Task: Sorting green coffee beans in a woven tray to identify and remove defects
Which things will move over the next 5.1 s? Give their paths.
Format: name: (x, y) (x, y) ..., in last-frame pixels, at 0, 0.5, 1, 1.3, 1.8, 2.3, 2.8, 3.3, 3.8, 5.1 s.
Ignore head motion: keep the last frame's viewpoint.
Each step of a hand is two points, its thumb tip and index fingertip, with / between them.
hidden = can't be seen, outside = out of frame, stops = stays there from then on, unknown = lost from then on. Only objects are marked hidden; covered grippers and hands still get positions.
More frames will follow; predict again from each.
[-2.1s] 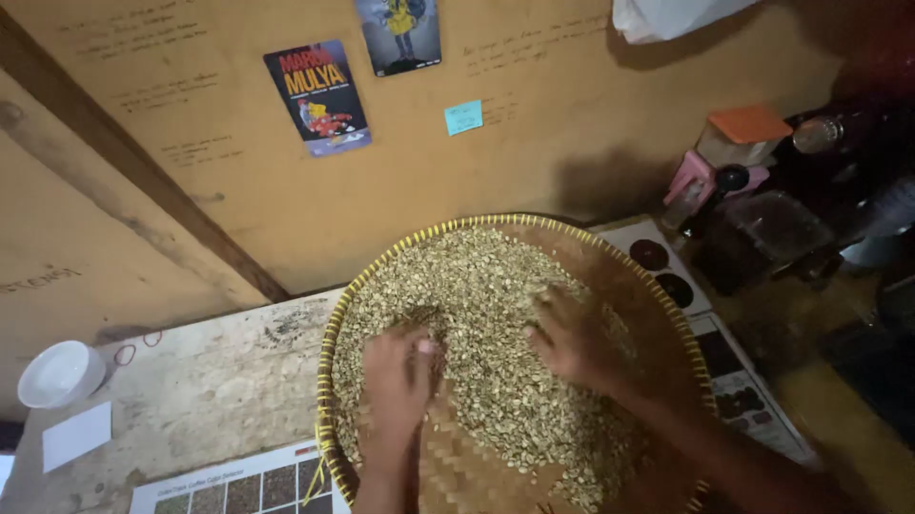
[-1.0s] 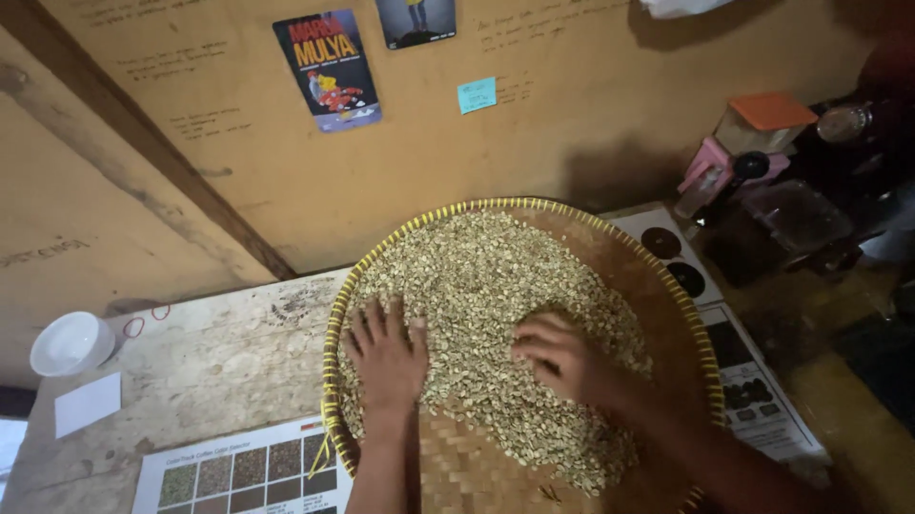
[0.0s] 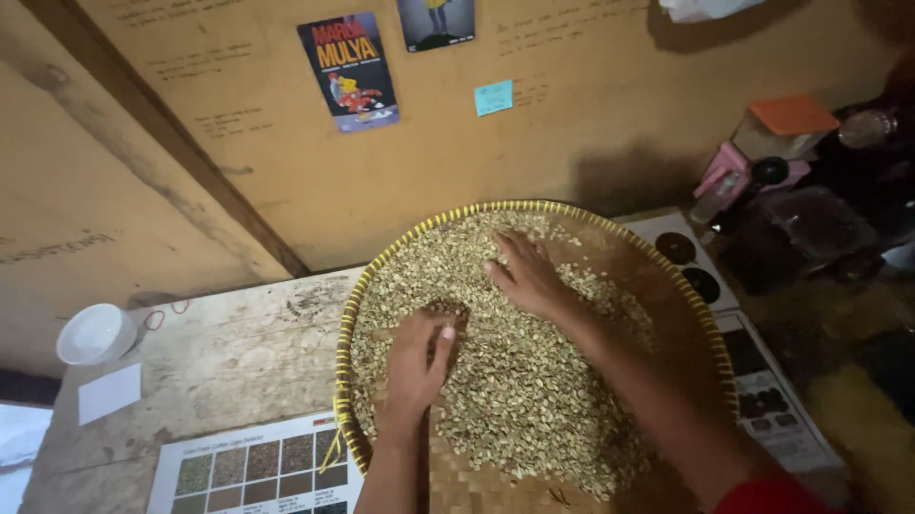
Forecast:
left hand: (447, 327)/(454, 322) (424, 313)/(428, 293) (496, 364)/(501, 342) (455, 349)/(471, 332) (427, 341)/(450, 321) (425, 323)/(434, 308) (425, 317)/(433, 306) (430, 319)/(434, 307) (427, 317)/(427, 308) (391, 312)/(406, 296)
right hand: (482, 265)/(492, 233) (470, 363)/(451, 351) (534, 412)/(516, 376) (535, 388)/(528, 367) (507, 428)/(492, 406) (459, 403)/(454, 398) (456, 392)/(446, 391) (469, 370)/(469, 375) (464, 375)/(469, 394) (460, 385)/(451, 374)

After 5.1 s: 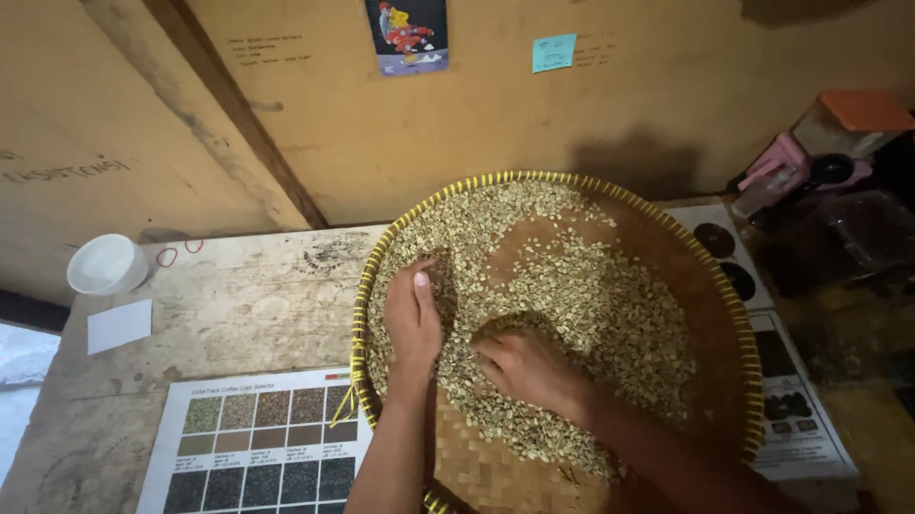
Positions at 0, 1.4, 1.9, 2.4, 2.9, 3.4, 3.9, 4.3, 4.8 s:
right hand: (480, 358)/(471, 347) (500, 377)/(494, 370) (517, 372)/(511, 377) (519, 393)/(522, 396) (485, 387)/(476, 393) (489, 387)/(477, 390) (499, 379)/(488, 401) (498, 374)/(484, 388) (503, 381)/(484, 397)

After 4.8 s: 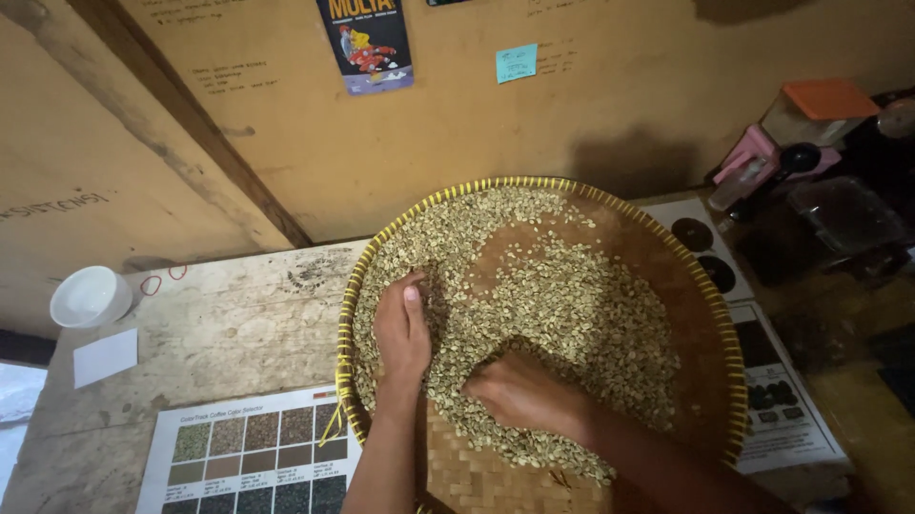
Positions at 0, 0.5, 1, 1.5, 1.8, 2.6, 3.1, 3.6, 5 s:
pile of green coffee beans: (510, 324) (510, 324) (510, 324) (510, 324) (510, 324) (510, 324) (510, 324) (514, 327) (518, 302)
left hand: (411, 293)/(424, 275) (407, 287)/(424, 273) (410, 292)/(424, 274) (411, 293)/(425, 275) (410, 293)/(424, 276) (408, 300)/(413, 317) (411, 299)/(431, 293) (407, 300)/(424, 303) (384, 295)/(398, 280)
right hand: (490, 388)/(472, 405) (492, 336)/(498, 351) (473, 401)/(460, 407) (475, 399)/(467, 413) (465, 408)/(468, 410) (669, 279)/(685, 319) (896, 283)/(864, 287) (553, 376)/(529, 359) (441, 321)/(434, 282)

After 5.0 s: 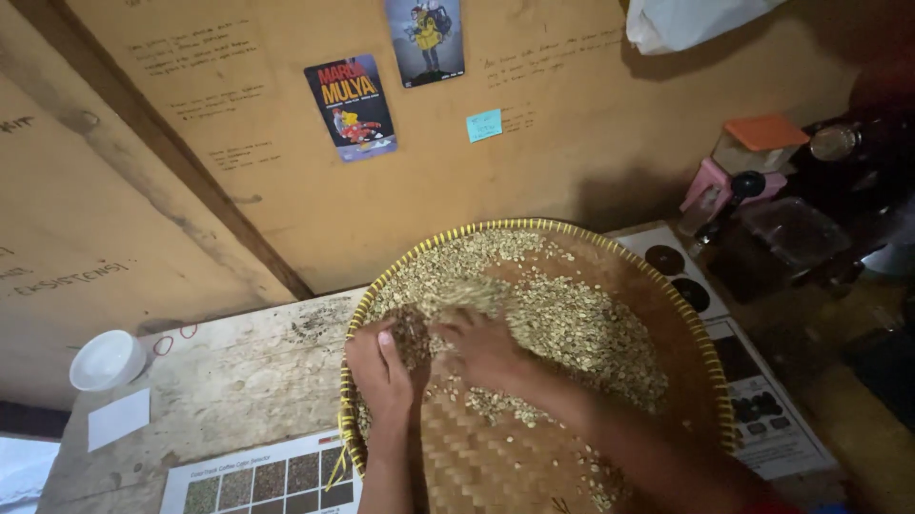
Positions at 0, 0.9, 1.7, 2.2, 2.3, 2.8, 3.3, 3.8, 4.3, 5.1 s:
pile of green coffee beans: (508, 336) (500, 340) (505, 349) (497, 351) (498, 352) (506, 362) (499, 367) (492, 371) (504, 371) (502, 369)
left hand: (381, 335)/(394, 321) (583, 421)/(583, 371) (469, 347)/(471, 331) (438, 328)/(432, 313) (427, 323)/(412, 305) (459, 333)/(459, 321) (419, 321)/(421, 311) (407, 322)/(411, 311) (411, 324)/(420, 312) (412, 322)/(420, 310)
right hand: (436, 358)/(428, 322) (572, 340)/(553, 324) (556, 328)/(548, 314) (474, 329)/(468, 308) (478, 363)/(458, 346) (513, 268)/(517, 240) (424, 328)/(415, 304) (511, 409)/(502, 401) (540, 381)/(518, 355) (500, 325)/(502, 330)

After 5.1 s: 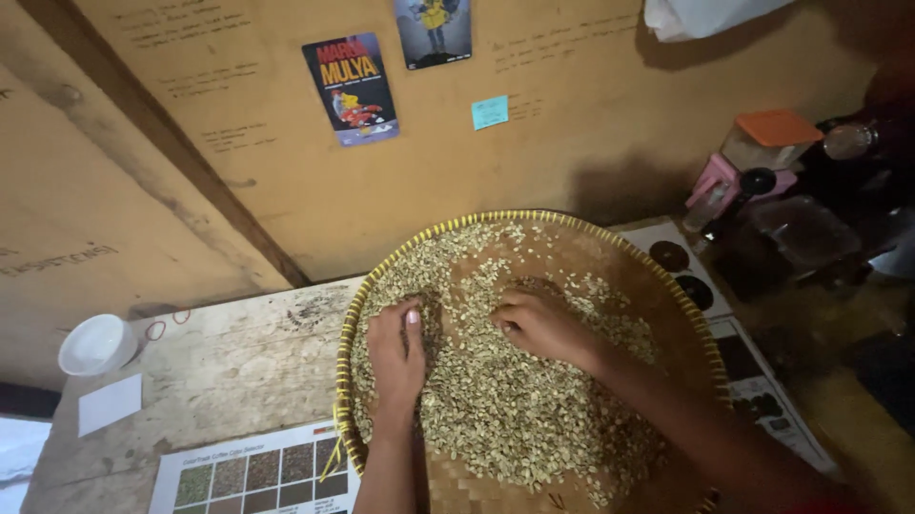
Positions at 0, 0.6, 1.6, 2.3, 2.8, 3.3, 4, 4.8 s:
right hand: (500, 318)/(502, 324) (533, 297)/(525, 299) (506, 314)/(509, 315) (529, 294)/(528, 308) (525, 308)/(532, 316) (529, 310)/(523, 309) (513, 302)/(509, 299) (524, 283)/(517, 290)

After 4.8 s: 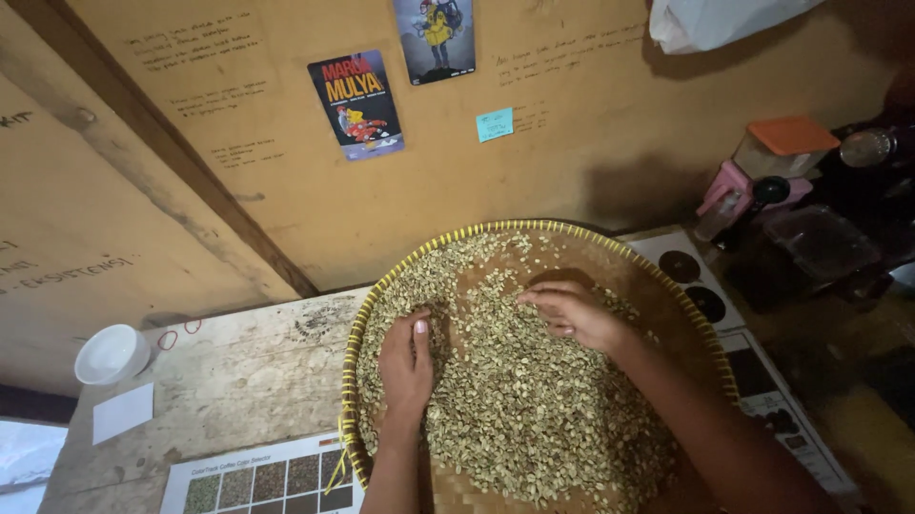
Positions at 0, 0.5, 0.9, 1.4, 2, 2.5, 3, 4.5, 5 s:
left hand: (420, 324)/(430, 315) (417, 323)/(428, 314) (415, 321)/(428, 310) (418, 324)/(428, 315) (419, 323)/(429, 313) (416, 325)/(427, 315) (406, 327)/(418, 316) (411, 328)/(423, 318) (537, 379)/(528, 341)
right hand: (530, 296)/(524, 302) (532, 298)/(532, 314) (528, 296)/(515, 299) (519, 330)/(506, 327) (533, 298)/(535, 299) (537, 355)/(569, 376) (853, 294)/(861, 317) (519, 410)/(518, 398) (577, 352)/(559, 336)

